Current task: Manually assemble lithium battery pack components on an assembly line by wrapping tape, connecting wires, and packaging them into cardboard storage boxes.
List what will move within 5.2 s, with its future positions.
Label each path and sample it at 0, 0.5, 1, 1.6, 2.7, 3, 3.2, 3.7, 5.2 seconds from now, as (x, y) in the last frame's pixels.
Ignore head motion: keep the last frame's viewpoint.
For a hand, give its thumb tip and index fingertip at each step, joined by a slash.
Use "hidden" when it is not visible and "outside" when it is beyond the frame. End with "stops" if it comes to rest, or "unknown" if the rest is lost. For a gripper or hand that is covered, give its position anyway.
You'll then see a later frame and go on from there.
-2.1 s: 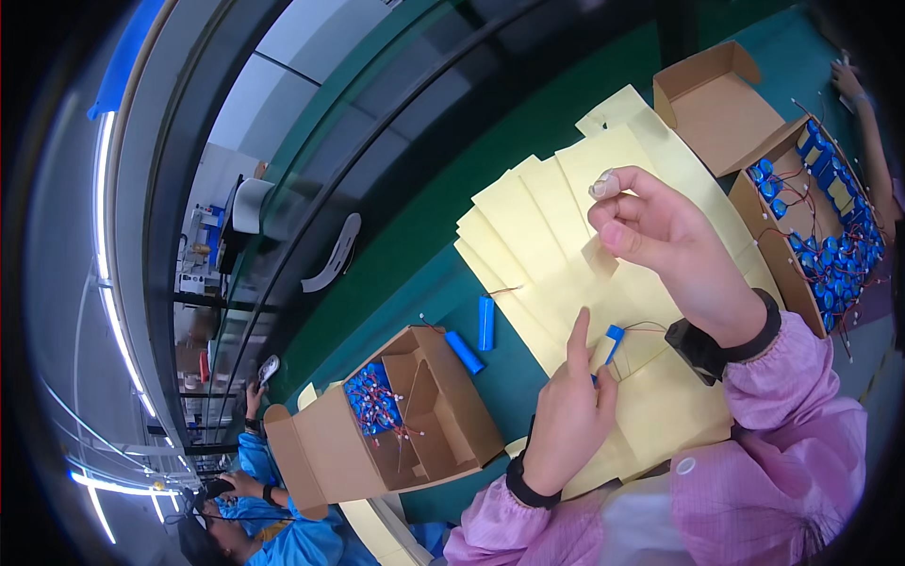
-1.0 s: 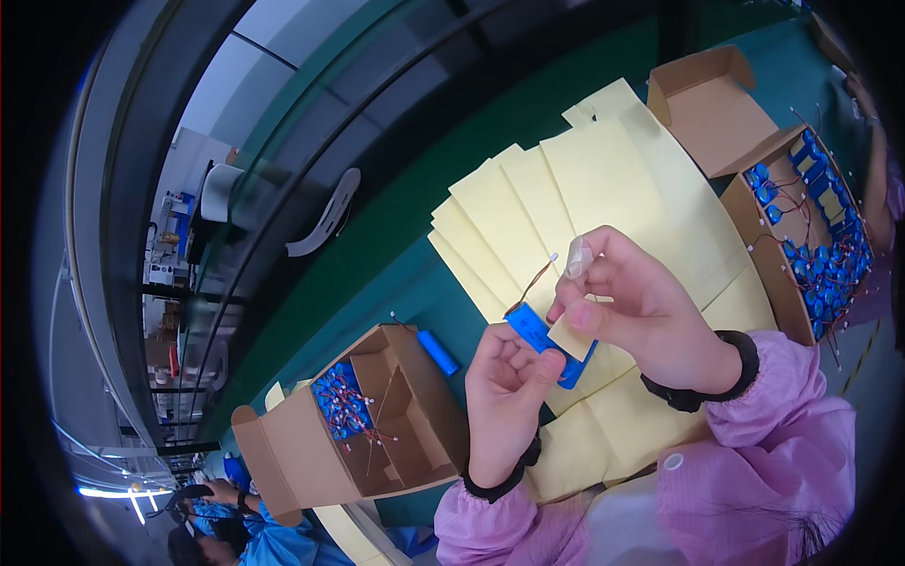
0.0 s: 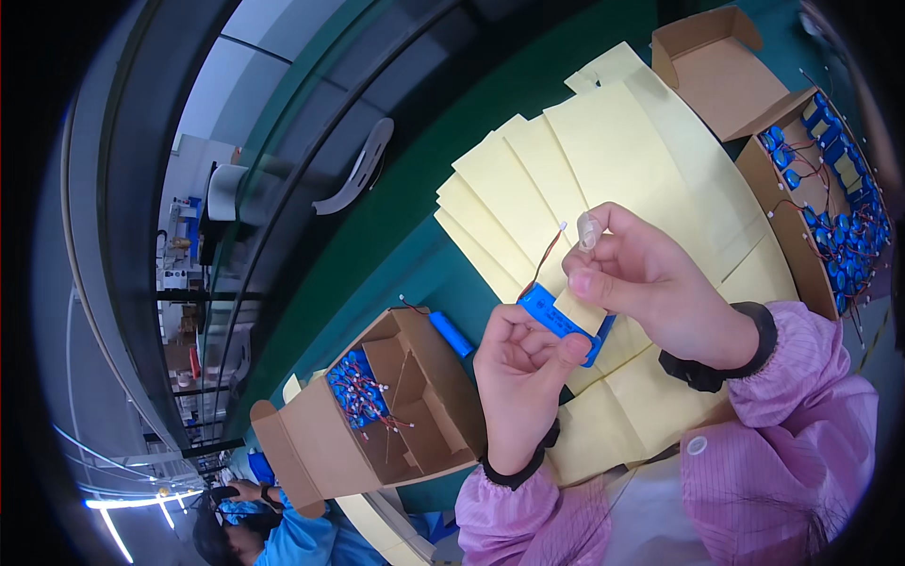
blue battery with wire lead: (556, 321) (551, 333) (573, 386) (688, 458) (469, 335) (433, 333) (442, 321) (455, 362) (461, 376)
blue battery with wire lead: (451, 334) (451, 334) (451, 334) (451, 334) (451, 334) (467, 328) (481, 322) (528, 303) (545, 334)
pale yellow tape piece: (580, 310) (567, 322) hidden hidden hidden (448, 332) (456, 319) (484, 353) (502, 386)
pale yellow tape piece: hidden hidden hidden hidden (569, 299) (560, 245) (564, 257) (579, 309) (558, 334)
left hand: (582, 333)/(545, 315) (575, 339)/(547, 307) (554, 363)/(579, 352) (695, 453)/(700, 400) (500, 316)/(476, 329) (467, 311)/(444, 338) (473, 323)/(450, 332) (541, 330)/(502, 323) (561, 353)/(515, 356)
right hand: (577, 283)/(580, 257) (567, 308)/(572, 264) (728, 386)/(713, 366) (707, 370)/(708, 363) (583, 297)/(583, 265) (585, 269)/(585, 225) (584, 277)/(588, 235) (580, 301)/(582, 267) (555, 313)/(599, 259)

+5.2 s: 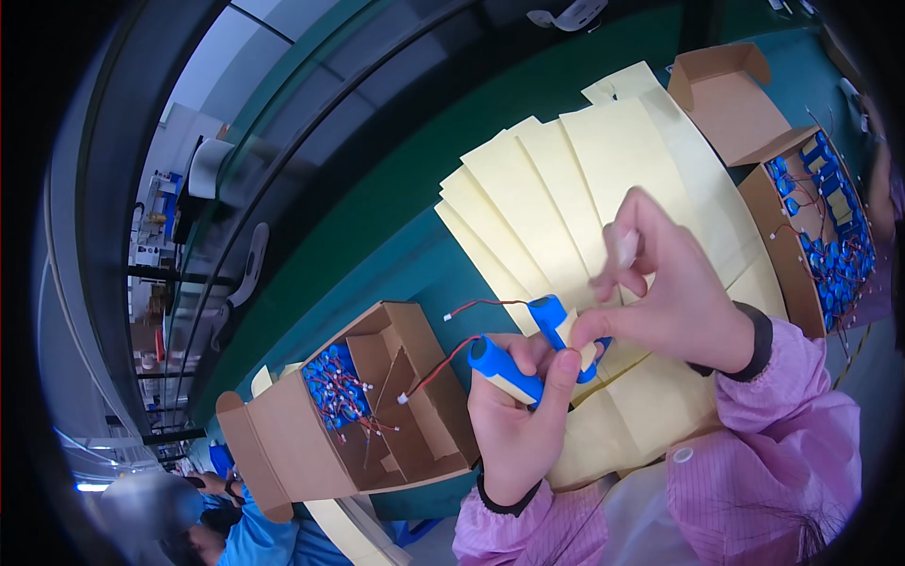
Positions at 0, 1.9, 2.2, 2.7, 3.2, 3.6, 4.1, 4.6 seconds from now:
blue battery with wire lead: (505, 371) (598, 368) (592, 378) (624, 370) (649, 452) (787, 441) (837, 176) (797, 169)
blue battery with wire lead: (561, 334) (618, 371) (611, 385) (634, 372) (664, 459) (809, 448) (856, 181) (806, 182)
blue battery with wire lead: (597, 354) (644, 372) (648, 381) (647, 394) (670, 455) (797, 443) (855, 204) (808, 185)
pale yellow tape piece: (511, 388) (591, 380) (585, 390) (616, 384) (728, 303) (790, 240) (832, 180) hidden
pale yellow tape piece: (574, 335) (625, 376) (615, 391) hidden hidden hidden hidden hidden
left hand: (574, 355)/(526, 357) (671, 401)/(652, 339) (656, 408)/(633, 358) (669, 397)/(645, 353) (672, 460)/(674, 429) (686, 479)/(703, 418) (647, 427)/(662, 388) (634, 422)/(649, 384)
right hand: (574, 313)/(620, 261) (639, 282)/(644, 324) (629, 443)/(585, 298) (613, 336)/(632, 329) (685, 436)/(723, 418) (817, 418)/(835, 407) (854, 137)/(860, 166) (806, 125)/(816, 164)

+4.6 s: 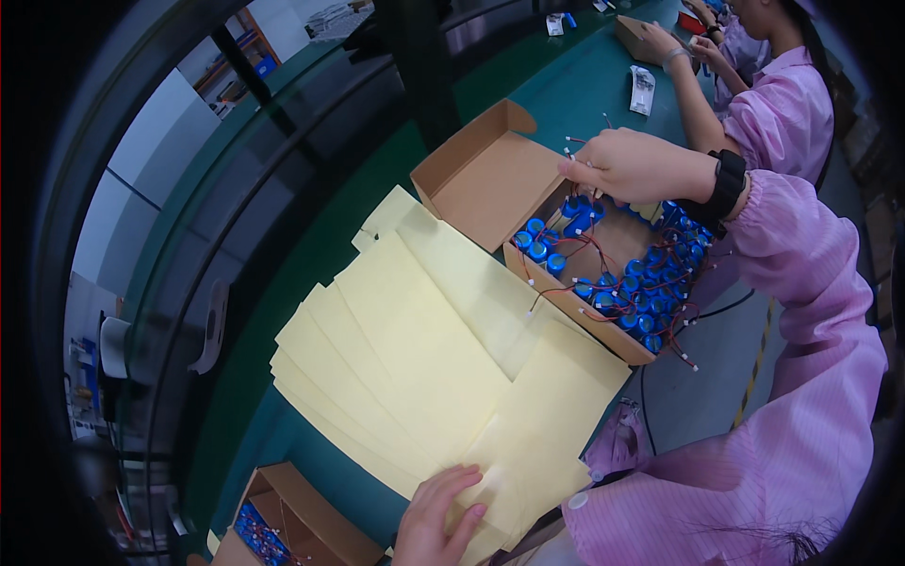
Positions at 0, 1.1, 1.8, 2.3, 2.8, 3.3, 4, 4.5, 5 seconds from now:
cross-shaped cardboard divider: (293, 526) (293, 526) (293, 526) (293, 526) (310, 519) (315, 520) (315, 524) (313, 548) (398, 489)
left hand: (482, 508)/(477, 475) (485, 518)/(475, 489) (445, 559)/(426, 537) (324, 565)/(312, 558) (342, 553)/(327, 537) (341, 562)/(320, 540) (315, 559)/(308, 542) outside (394, 532)/(365, 513)
right hand: (562, 161)/(598, 187) (554, 176)/(582, 201) (474, 558)/(445, 525) (443, 498)/(428, 474) (443, 496)/(435, 476) (437, 499)/(433, 481) (436, 500)/(434, 479) (396, 503)/(357, 483) (443, 465)/(432, 455)

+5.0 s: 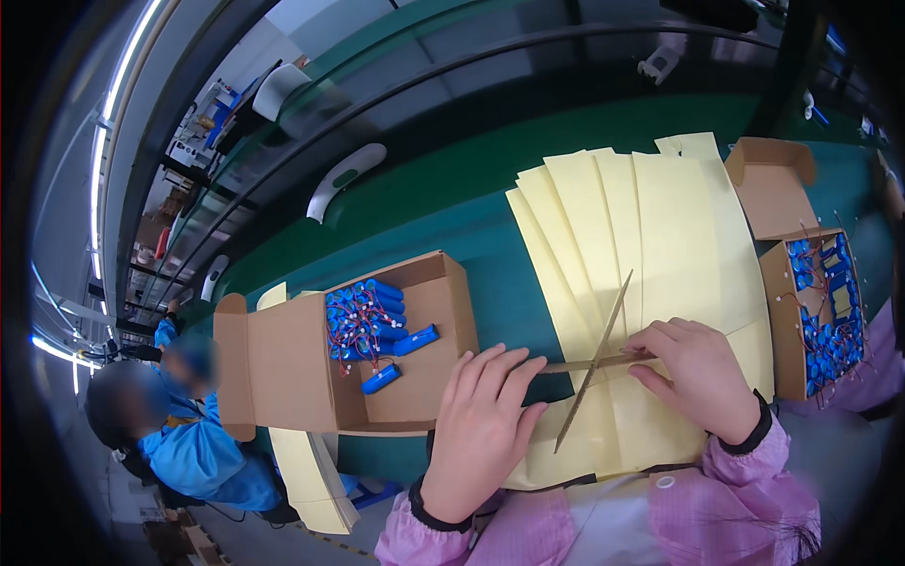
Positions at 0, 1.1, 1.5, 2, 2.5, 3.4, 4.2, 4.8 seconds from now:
blue battery with wire lead: (380, 378) (380, 378) (384, 377) (417, 355) (425, 366) (536, 434) (573, 416) (676, 274)
blue battery with wire lead: (414, 340) (414, 340) (414, 340) (425, 338) (436, 371) (542, 461) (579, 426) (691, 300)
left hand: (536, 404)/(539, 367) (366, 428)/(342, 407) (391, 401)/(374, 379) (415, 368)/(408, 347) (432, 392)/(409, 365) (573, 471)/(544, 411) (585, 423)/(567, 372) (608, 372)/(569, 321)
right hand: (639, 368)/(640, 353) (647, 347)/(639, 310) (657, 351)/(653, 314) (665, 346)/(662, 319) (674, 348)/(677, 325) (608, 492)/(585, 386) (617, 395)/(602, 384) (690, 280)/(689, 266)

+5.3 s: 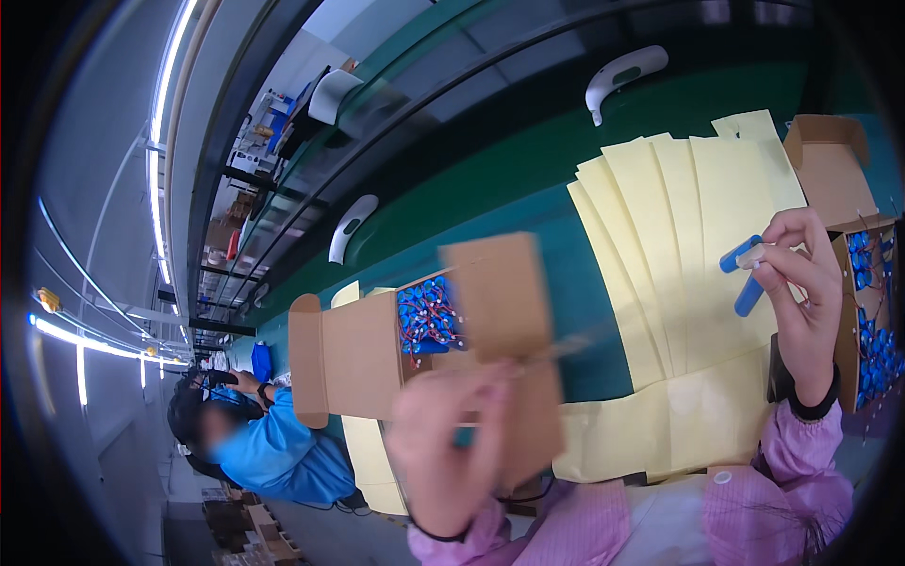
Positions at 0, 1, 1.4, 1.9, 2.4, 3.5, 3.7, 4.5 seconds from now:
cross-shaped cardboard divider: (509, 361) (494, 325) (504, 335) stops
blue battery with wire lead: (740, 255) (728, 264) (726, 268) (690, 311) (696, 307) stops
blue battery with wire lead: (749, 293) (739, 298) (738, 303) (703, 320) (731, 309) stops
left hand: (498, 385)/(496, 363) (519, 329)/(488, 298) (495, 378)/(449, 327) (668, 423)/(662, 376) (692, 466)/(720, 431) (688, 466)/(728, 437) (690, 468)/(728, 438) (697, 328)/(689, 303)
right hand: (756, 267)/(751, 260) (744, 269)/(740, 262) (738, 276)/(736, 267) (714, 289)/(708, 281) (753, 429)/(750, 418) (746, 430)/(750, 415) (744, 425)/(748, 418) (806, 321)/(800, 319)

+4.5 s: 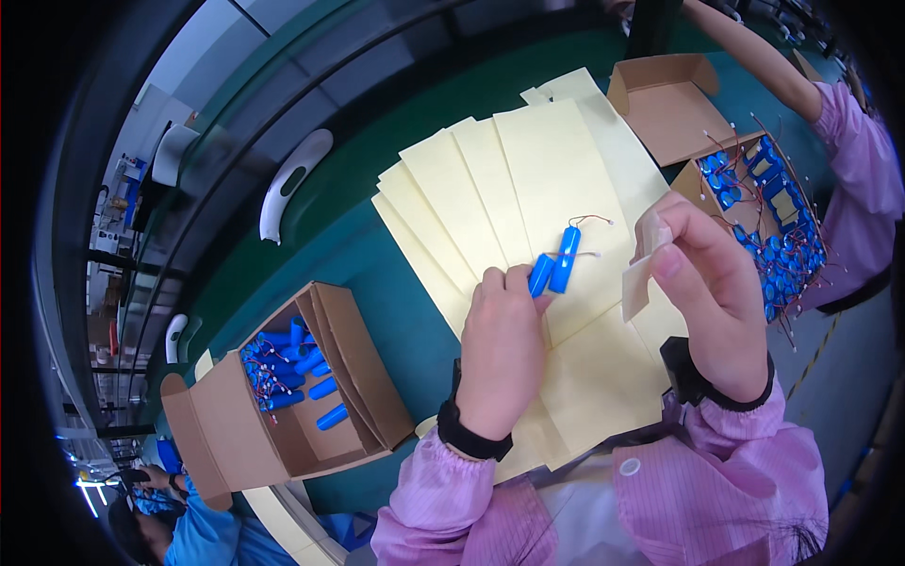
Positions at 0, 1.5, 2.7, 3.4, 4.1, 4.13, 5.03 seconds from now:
blue battery with wire lead: (539, 277) (560, 334) (566, 377) (572, 370) (483, 264) (485, 257) (540, 255)
pale yellow tape piece: (635, 289) (563, 338) hidden hidden hidden hidden (550, 265)
pale yellow tape piece: hidden hidden hidden hidden (681, 290) (679, 288) (651, 269)
left hand: (543, 302)/(526, 279) (537, 305)/(564, 290) (600, 427)/(578, 349) (610, 428)/(572, 326) (505, 277)/(490, 246) (503, 270)/(490, 250) (576, 279)/(546, 263)
right hand: (651, 255)/(646, 255) (567, 331)/(622, 223) (622, 387)/(627, 380) (645, 402)/(617, 375) (683, 306)/(706, 240) (683, 306)/(705, 237) (658, 264)/(668, 204)

